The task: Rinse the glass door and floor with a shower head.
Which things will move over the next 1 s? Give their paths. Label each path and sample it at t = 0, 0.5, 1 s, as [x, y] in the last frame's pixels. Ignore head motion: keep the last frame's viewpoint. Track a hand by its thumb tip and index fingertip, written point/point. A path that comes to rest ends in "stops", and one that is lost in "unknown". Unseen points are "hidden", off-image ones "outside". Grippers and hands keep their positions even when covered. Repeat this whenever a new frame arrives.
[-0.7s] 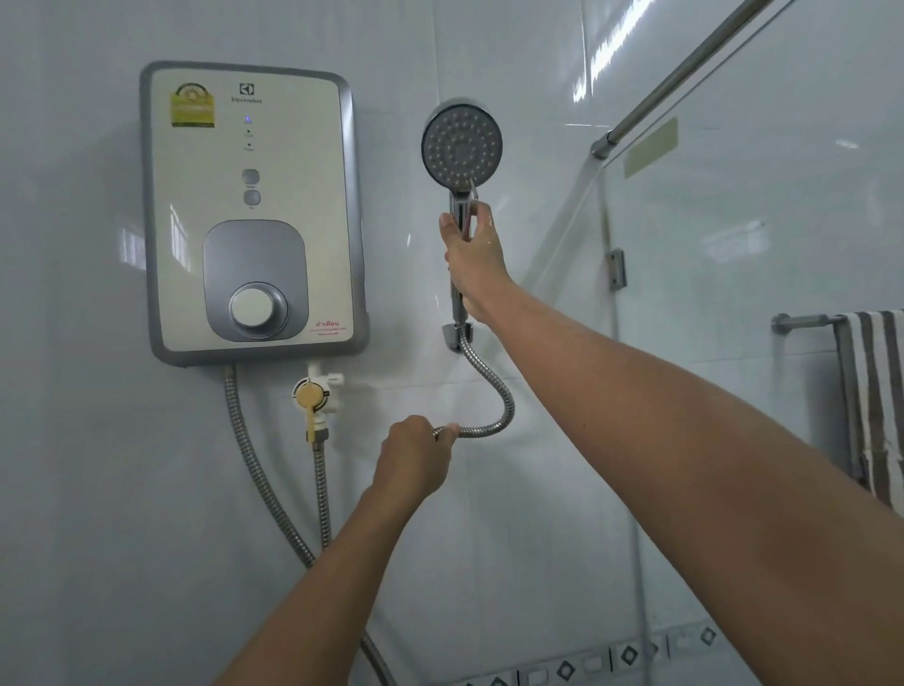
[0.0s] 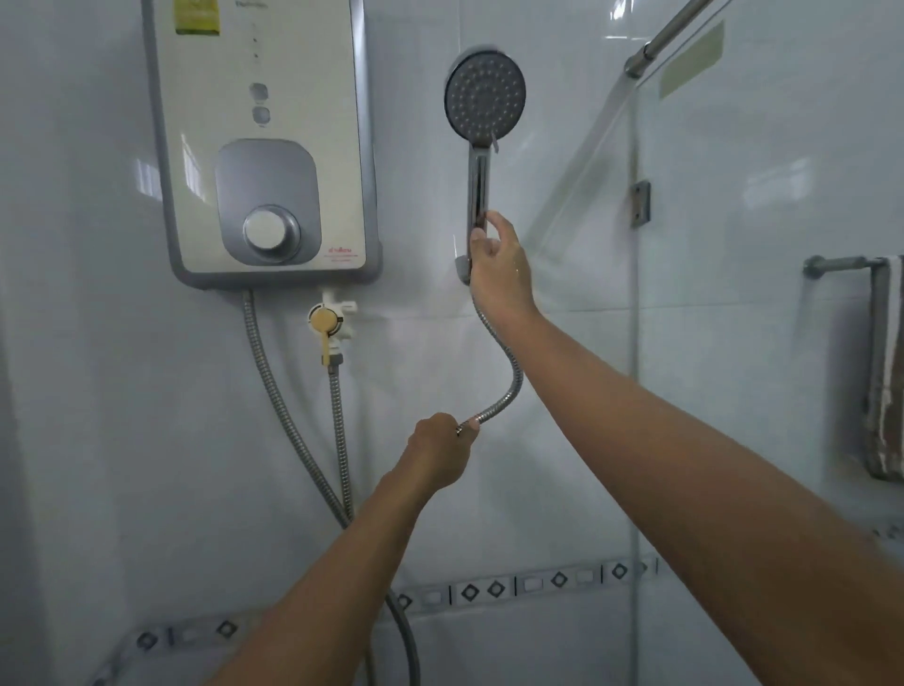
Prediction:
flexible metal shower hose: [455, 431] [399, 517] hidden
left hand: [474, 417]/[455, 449] outside/[340, 671] outside
right hand: [478, 232]/[481, 217] [375, 606]/[370, 621] outside

